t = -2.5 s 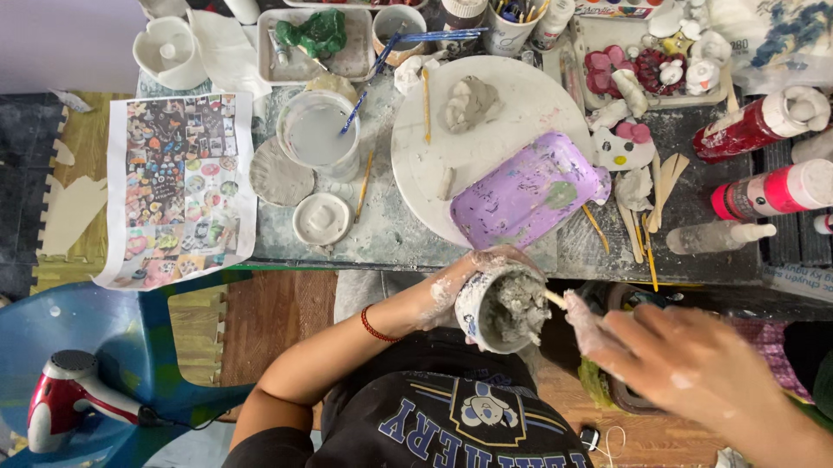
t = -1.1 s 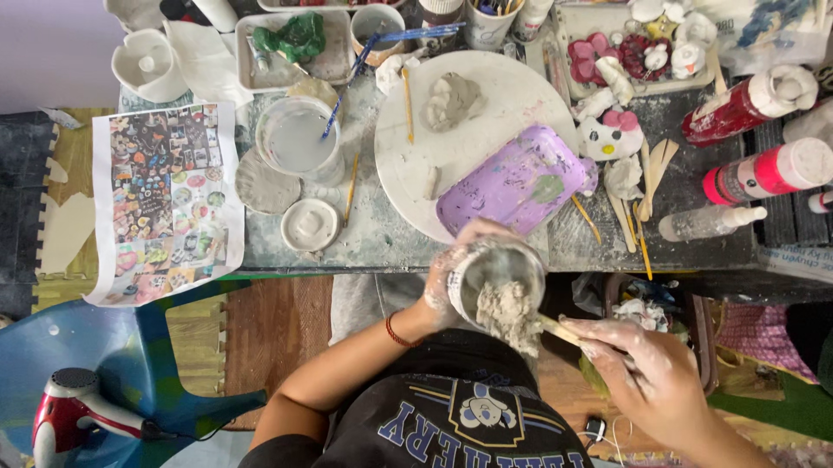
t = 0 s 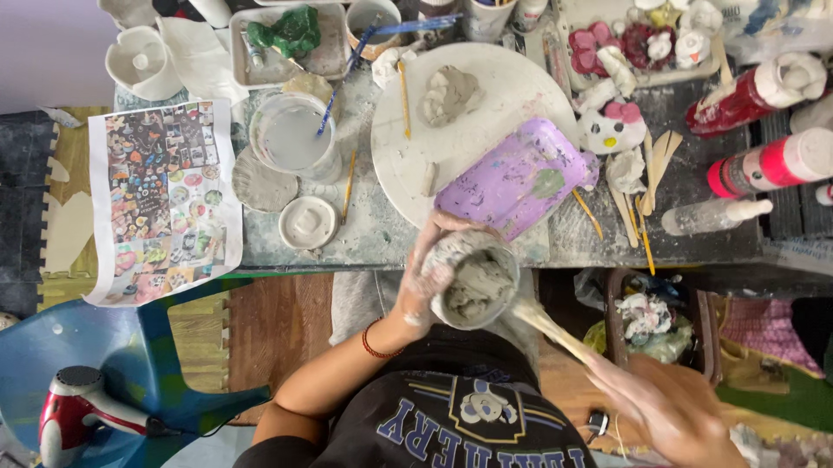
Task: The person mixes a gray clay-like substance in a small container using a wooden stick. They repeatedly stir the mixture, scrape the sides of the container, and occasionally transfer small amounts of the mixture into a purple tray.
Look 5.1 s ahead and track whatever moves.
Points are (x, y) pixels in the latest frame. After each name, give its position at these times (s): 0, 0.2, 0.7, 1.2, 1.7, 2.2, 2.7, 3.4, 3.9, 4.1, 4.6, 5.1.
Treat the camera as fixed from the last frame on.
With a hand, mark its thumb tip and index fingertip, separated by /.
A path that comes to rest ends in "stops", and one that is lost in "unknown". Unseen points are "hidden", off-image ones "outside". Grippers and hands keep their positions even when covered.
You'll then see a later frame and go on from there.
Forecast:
small white cup with blue pattern: (471, 278) (487, 280) (497, 286) (485, 274) (477, 270) (472, 274) (454, 249) (503, 93) (511, 85) stops
flat wooden spatula: (562, 338) (547, 325) (524, 316) (531, 271) (524, 291) (511, 319) (524, 301) (627, 210) (605, 185) (591, 194) (555, 216) (558, 238)
lump of wet gray clay mixture: (478, 285) (495, 292) (502, 304) (488, 280) (486, 296) (497, 271) (506, 251) (631, 150) (612, 121) (547, 155) (532, 170) (524, 224)
left hand: (449, 274)/(467, 232) (473, 287)/(492, 240) (491, 291)/(505, 249) (474, 260)/(500, 232) (485, 274)/(495, 236) (485, 299)/(480, 239) (435, 267)/(435, 213) (521, 143)/(492, 38) (526, 118)/(506, 10) (572, 168)/(573, 141) (570, 189)/(560, 132) (518, 254)/(559, 204)
right hand: (601, 380)/(597, 350) (593, 371)/(593, 342) (530, 336)/(543, 314) (586, 318)/(548, 284) (540, 310)/(535, 293) (528, 314)/(511, 301) (543, 306)/(531, 296) (635, 226)/(633, 210) (610, 204)/(614, 182) (569, 222)/(571, 205) (559, 232)/(567, 210) (567, 267)/(585, 248)

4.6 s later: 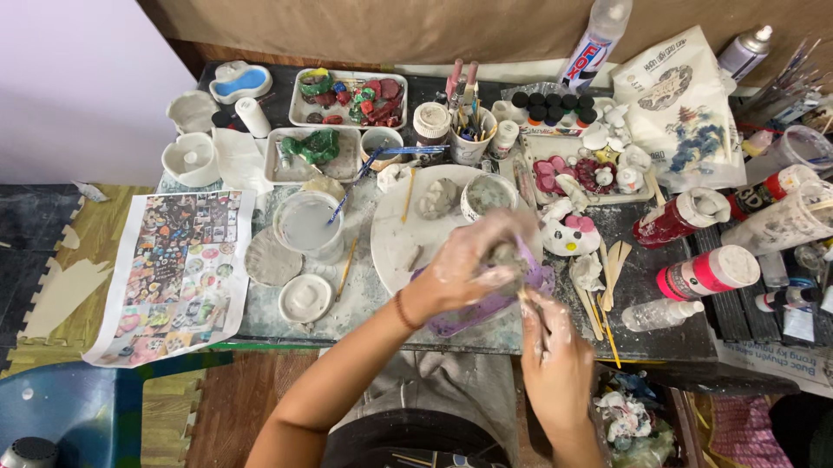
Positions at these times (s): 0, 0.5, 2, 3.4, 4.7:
flat wooden spatula: (526, 299) (529, 316) (539, 332) (533, 338) (535, 342)
lump of wet gray clay mixture: (505, 260) (500, 303) (452, 292) (480, 295) (458, 267)
left hand: (531, 273)/(524, 232) (496, 328)/(527, 288) (477, 307)/(485, 264) (526, 329)/(502, 254) (491, 273)/(478, 232)
right hand: (530, 312)/(535, 294) (538, 342)/(550, 324) (555, 348)/(544, 341) (546, 345)/(531, 346) (547, 362)/(535, 360)

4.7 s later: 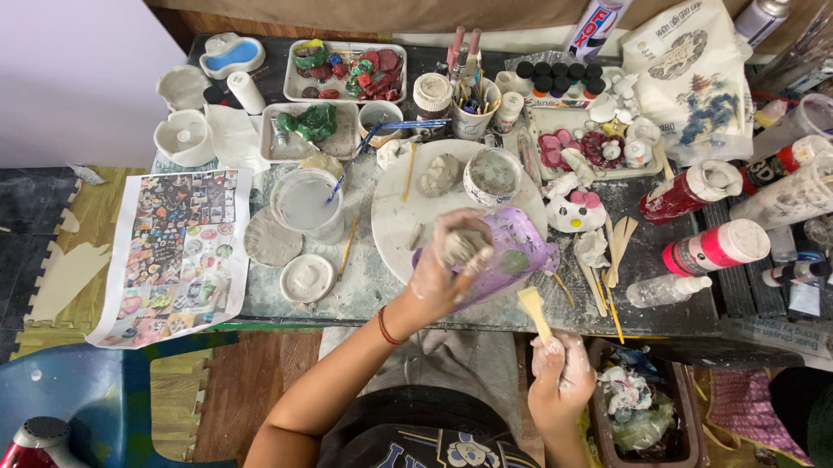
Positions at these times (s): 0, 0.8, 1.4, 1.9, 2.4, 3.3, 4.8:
flat wooden spatula: (540, 322) (530, 310) (524, 332) (541, 324) (542, 336) (545, 327) (497, 261)
lump of wet gray clay mixture: (462, 247) (494, 277) (476, 239) (511, 283) (514, 266) (494, 300) (437, 249)
left hand: (496, 252)/(483, 211) (541, 339)/(505, 240) (523, 264)/(499, 206) (543, 344)/(533, 249) (546, 314)/(543, 229) (540, 346)/(525, 266) (420, 235)/(453, 224)
right hand: (553, 342)/(540, 340) (543, 334)/(523, 346) (542, 341)/(527, 362) (551, 344)/(539, 373) (557, 343)/(542, 381) (551, 347)/(536, 374) (523, 249)/(529, 232)

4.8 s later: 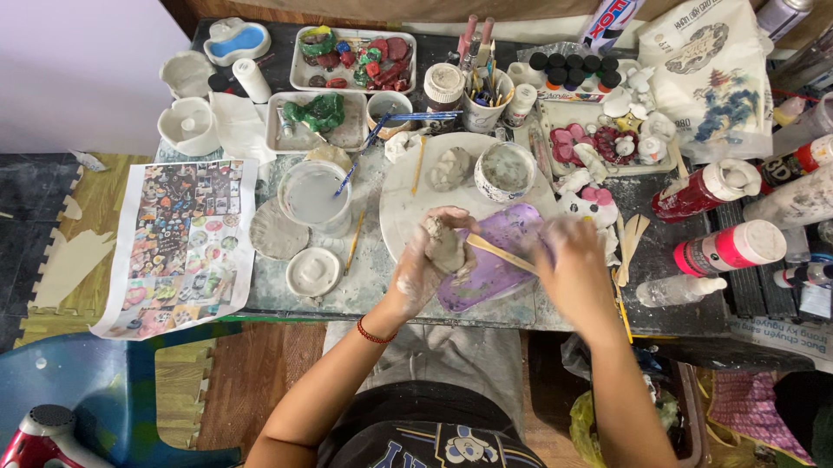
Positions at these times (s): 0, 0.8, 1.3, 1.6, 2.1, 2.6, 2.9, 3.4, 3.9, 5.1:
small white cup with blue pattern: (504, 173) (504, 211) (477, 310) (470, 312) (500, 328) (518, 334) (521, 340) (514, 373) (507, 360) (505, 351)
flat wooden spatula: (505, 256) (527, 266) (502, 254) (604, 264) (586, 325) (588, 307) (574, 325) (559, 371) (599, 369) (542, 373)
lump of wet gray clay mixture: (445, 244) (439, 243) (445, 271) (448, 287) (454, 315) (468, 325) (463, 344) hidden hidden hidden
left hand: (428, 229)/(461, 219) (481, 291)/(442, 198) (449, 359)/(479, 268) (426, 342)/(473, 276) (476, 375)/(490, 281) (501, 383)/(502, 291) (487, 371)/(512, 298) (472, 351)/(525, 331) (460, 327)/(524, 340) (467, 318)/(524, 330)
right hand: (532, 244)/(538, 227) (546, 227)/(533, 205) (510, 273)/(519, 248) (580, 267)/(591, 260) (587, 324)/(570, 314) (571, 304)/(576, 301) (549, 325)/(555, 316) (533, 384)/(534, 368) (586, 365)/(586, 361) (528, 379)/(530, 375)

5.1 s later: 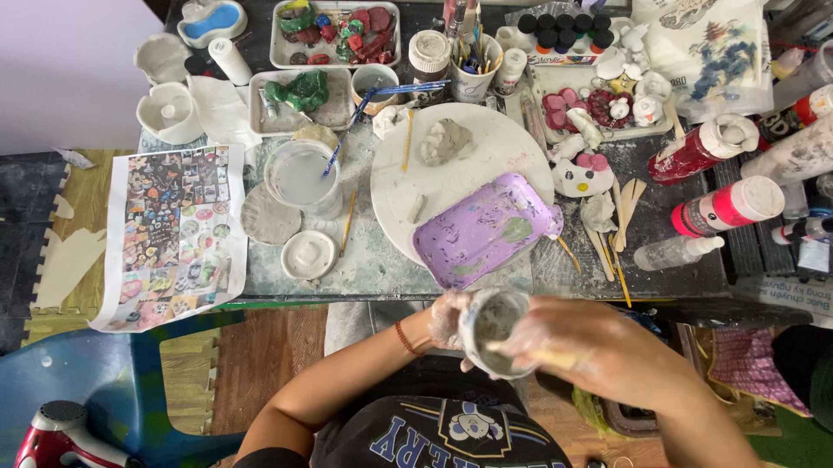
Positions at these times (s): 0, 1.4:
flat wooden spatula: (536, 354) (552, 345)
left hand: (461, 300)/(520, 309) (445, 311)/(518, 291)

